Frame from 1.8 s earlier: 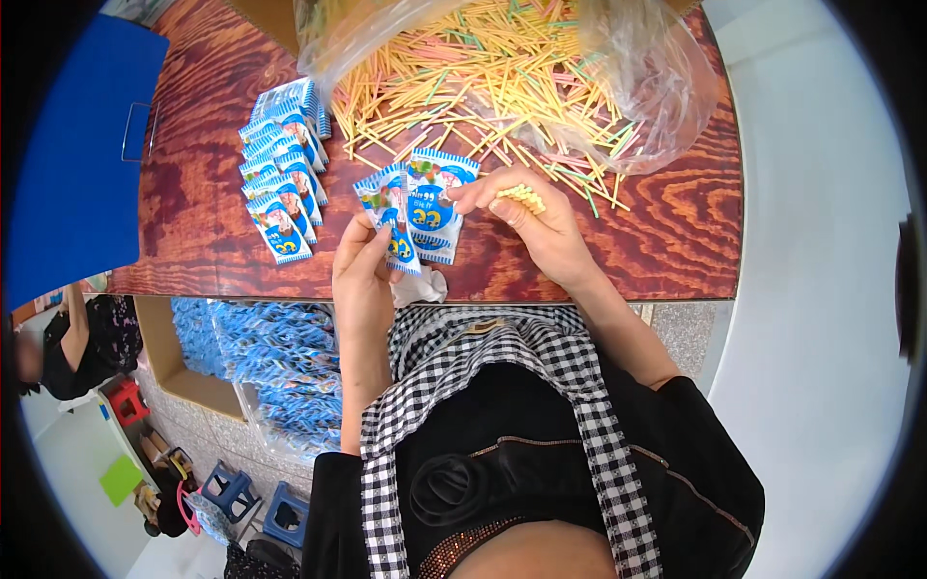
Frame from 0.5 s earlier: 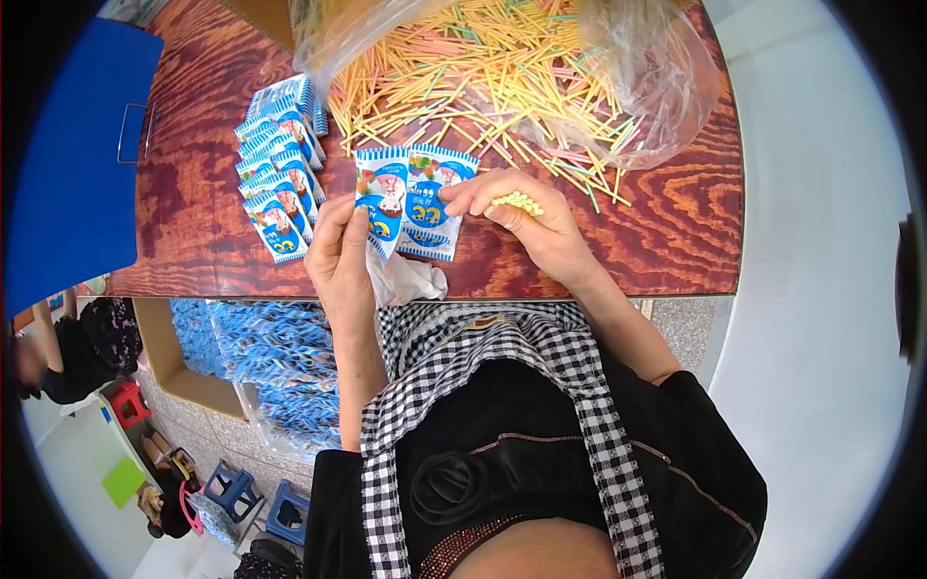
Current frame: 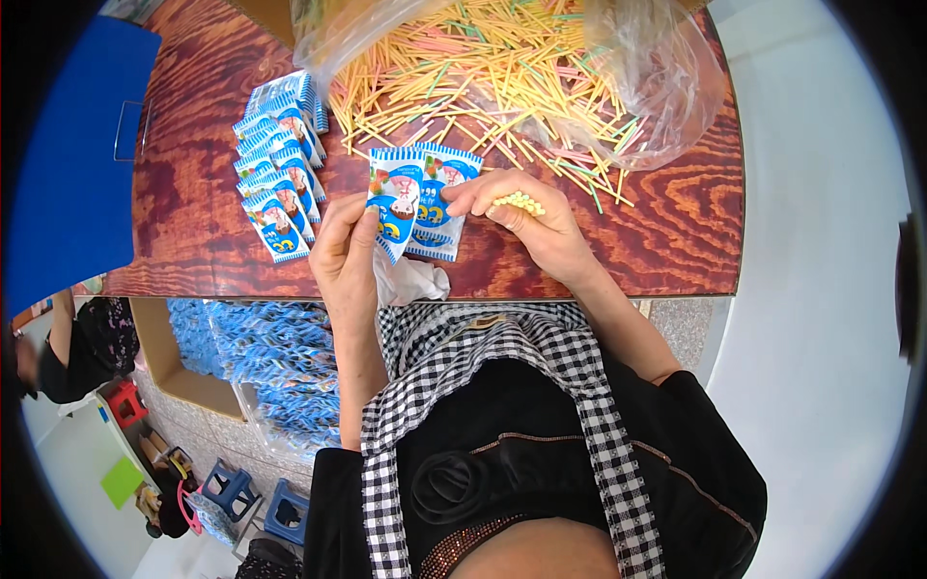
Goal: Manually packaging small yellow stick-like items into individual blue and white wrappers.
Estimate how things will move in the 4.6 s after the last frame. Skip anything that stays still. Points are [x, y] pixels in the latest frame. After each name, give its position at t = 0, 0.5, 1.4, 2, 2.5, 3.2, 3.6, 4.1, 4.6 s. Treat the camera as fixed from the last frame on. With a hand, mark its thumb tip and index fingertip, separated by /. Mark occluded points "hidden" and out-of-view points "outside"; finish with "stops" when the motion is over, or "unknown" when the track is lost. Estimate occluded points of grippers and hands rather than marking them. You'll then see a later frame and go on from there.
blue and white wrapper: [394, 200] [407, 204] [444, 201] [545, 185] [530, 189] [494, 189] [477, 210] [485, 216] [491, 230]
bundle of yellow sticks: [520, 203] [520, 203] [548, 145] hidden hidden [573, 94] [540, 143] [542, 160] [568, 169]
left hand: [374, 214]/[380, 201] [376, 216]/[375, 204] [413, 214]/[415, 202] [512, 175]/[523, 162] [493, 171]/[496, 165] [465, 194]/[470, 183] [455, 207]/[459, 194] [458, 208]/[460, 196] [458, 225]/[460, 213]
right hand: [488, 207]/[473, 210] [487, 208]/[472, 208] [534, 138]/[512, 143] [504, 184]/[490, 164] [505, 196]/[500, 200] [582, 66]/[547, 74] [547, 122]/[509, 128] [541, 152]/[509, 155] [574, 168]/[545, 173]

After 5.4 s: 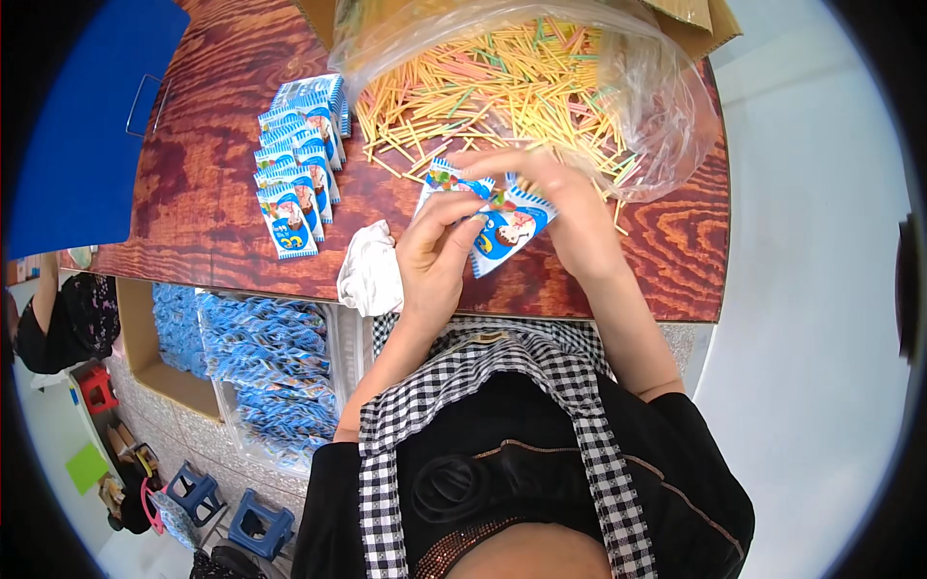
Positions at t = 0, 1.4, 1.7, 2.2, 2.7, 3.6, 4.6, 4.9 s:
blue and white wrapper: [508, 227] [338, 248] [294, 218] [300, 233] stops
blue and white wrapper: [452, 184] [452, 184] [452, 184] [463, 205] [461, 205] [450, 180] [486, 169] [463, 191]
bundle of yellow sticks: hidden hidden hidden hidden hidden [506, 72] [525, 163] [523, 181]
left hand: [477, 225]/[480, 208] [319, 220]/[334, 223] [273, 206]/[258, 201] [430, 218]/[413, 213] [426, 218]/[417, 221] [431, 202]/[431, 191] [458, 177]/[490, 158] [422, 192]/[436, 186]
right hand: [539, 164]/[481, 160] [467, 239]/[465, 229] [480, 207]/[479, 202] [587, 117]/[589, 116] [384, 93]/[393, 96] [494, 50]/[483, 59] [503, 162]/[499, 151] [501, 182]/[489, 179]

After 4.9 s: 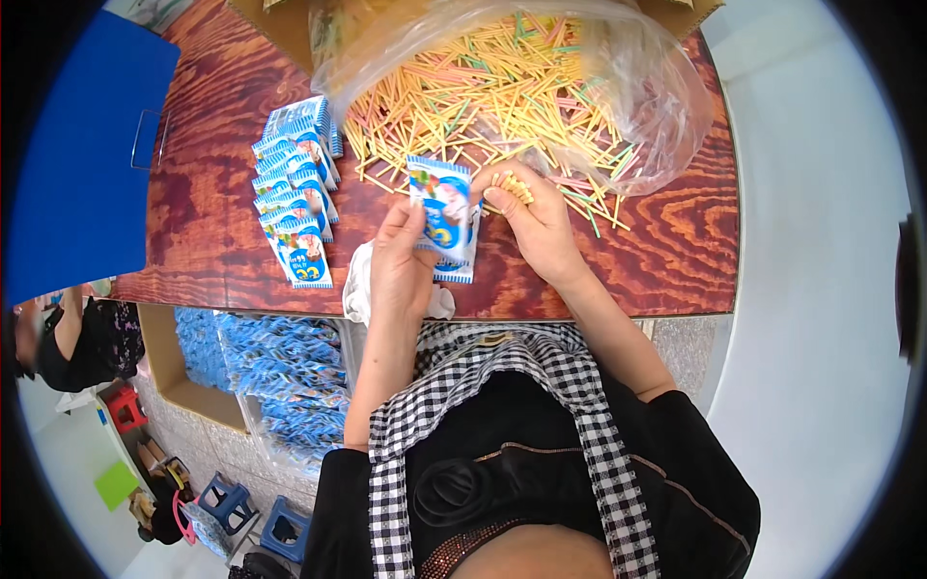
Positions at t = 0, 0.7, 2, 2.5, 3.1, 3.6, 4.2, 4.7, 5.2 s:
blue and white wrapper: [439, 208] [434, 237] [392, 224] [399, 230] [464, 259] [453, 252] [395, 249] [426, 255] [412, 252]
bundle of yellow sticks: [511, 187] [509, 210] [516, 219] [520, 218] [540, 196] [522, 199] [509, 217] [512, 219] [512, 224]
left hand: [415, 205]/[429, 198] [415, 230]/[423, 224] [380, 229]/[390, 224] [383, 231]/[388, 224] [464, 269]/[470, 238] [440, 234]/[476, 204] [380, 242]/[395, 245] [401, 236]/[407, 234] [371, 239]/[384, 243]
right hand: [489, 190]/[478, 187] [486, 212]/[474, 211] [496, 221]/[478, 219] [494, 221]/[478, 221] [505, 206]/[490, 203] [501, 196]/[483, 194] [486, 216]/[470, 215] [490, 219]/[473, 217] [494, 223]/[474, 219]

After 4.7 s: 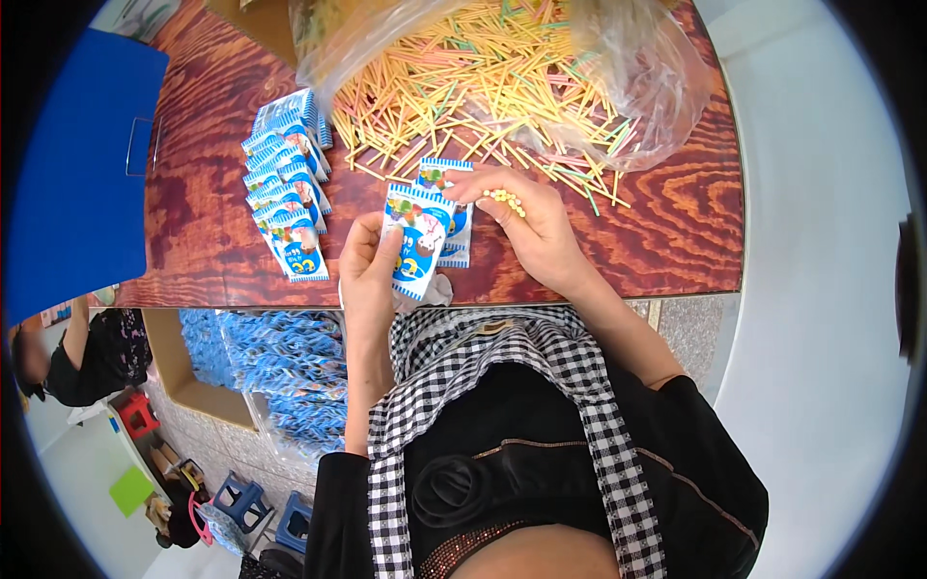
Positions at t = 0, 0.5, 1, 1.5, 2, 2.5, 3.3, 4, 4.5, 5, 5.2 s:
blue and white wrapper: [416, 240] [399, 238] [398, 241] [437, 234] [443, 228] [456, 216] [483, 211] [493, 232] [485, 237] [452, 213] [459, 215]
bundle of yellow sticks: [504, 200] [505, 205] [505, 214] [514, 196] [526, 83] [530, 95] [540, 123] [510, 160] [509, 177] hidden hidden
left hand: [393, 224]/[399, 221] [363, 228]/[377, 231] [384, 243]/[394, 238] [403, 243]/[409, 237] [411, 236]/[416, 231] [423, 223]/[425, 218] [447, 212]/[454, 206] [461, 228]/[469, 224] [458, 230]/[463, 217] [427, 218]/[432, 201] [441, 223]/[441, 206]
right hand: [481, 201]/[463, 199] [486, 205]/[465, 201] [490, 209]/[468, 206] [495, 191]/[479, 191] [535, 95]/[541, 91] [539, 106]/[534, 96] [528, 113]/[505, 108] [514, 133]/[492, 147] [496, 175]/[471, 178] [465, 189]/[450, 169] [485, 207]/[489, 199]

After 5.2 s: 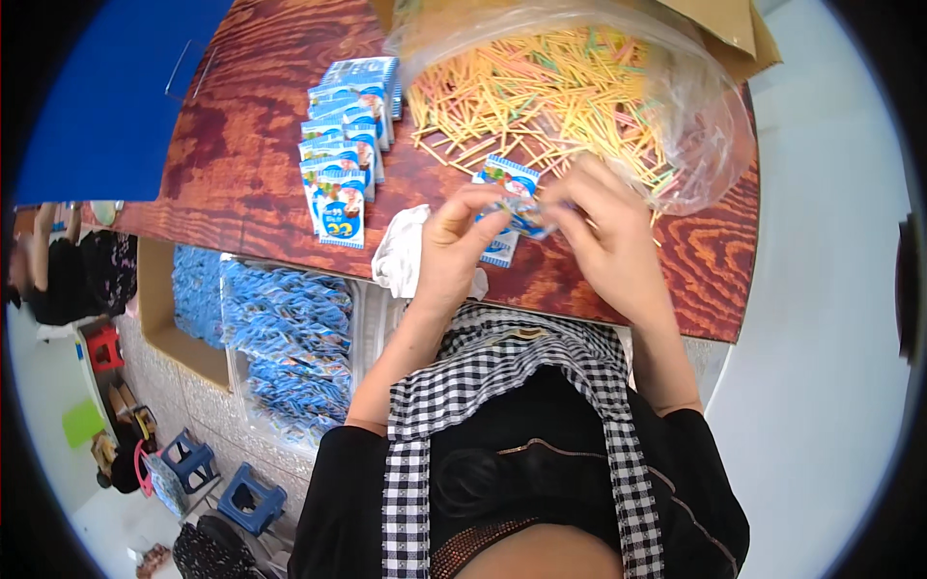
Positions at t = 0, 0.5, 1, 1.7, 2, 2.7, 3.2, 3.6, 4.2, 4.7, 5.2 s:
blue and white wrapper: [517, 214] [481, 224] [330, 199] [331, 208] stops
blue and white wrapper: [507, 182] [507, 182] [491, 209] [502, 209] [497, 207] [478, 194] [436, 153] [521, 128] [587, 187] [510, 187] [469, 184]
blue and white wrapper: hidden hidden hidden hidden hidden [530, 212] [530, 212] [530, 212] [544, 252] [637, 287] [637, 287]
bundle of yellow sticks: hidden hidden hidden hidden hidden [540, 48] [600, 89] [582, 108] [581, 135] [579, 163] [569, 192]
left hand: [499, 218]/[503, 202] [487, 235]/[486, 193] [313, 183]/[309, 180] [486, 211]/[478, 208] [466, 207]/[464, 203] [452, 199]/[455, 188] [433, 179]/[440, 168] [514, 131]/[537, 113] [558, 186]/[564, 179] [500, 182]/[531, 190] [464, 203]/[466, 193]
right hand: [554, 211]/[559, 204] [516, 222]/[511, 216] [505, 184]/[516, 158] [512, 193]/[523, 193] [518, 168]/[524, 166] [537, 59]/[546, 67] [594, 73]/[578, 80] [568, 115]/[567, 99] [533, 184]/[532, 157] [559, 162]/[551, 160] [553, 187]/[547, 184]

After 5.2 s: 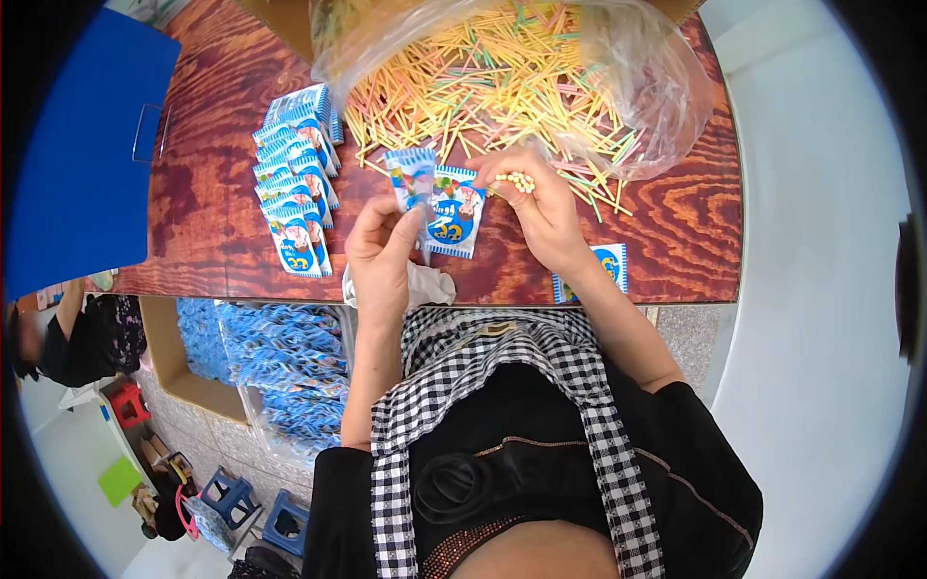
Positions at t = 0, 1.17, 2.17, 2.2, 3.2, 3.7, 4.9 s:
blue and white wrapper: [413, 195] [397, 200] [405, 204] [405, 204] [477, 231] [479, 236] [486, 233]
bundle of yellow sticks: [514, 182] [510, 199] [509, 206] [508, 206] [528, 166] [496, 169] [503, 183]
left hand: [413, 214]/[413, 204] [384, 214]/[391, 205] [389, 219]/[396, 214] [390, 219]/[396, 214] [454, 239]/[455, 227] [458, 238]/[460, 227] [461, 235]/[463, 226]
right hand: [497, 180]/[489, 179] [493, 200]/[485, 198] [490, 205]/[482, 204] [490, 206]/[483, 204] [528, 144]/[505, 155] [489, 156]/[465, 173] [500, 174]/[451, 167]

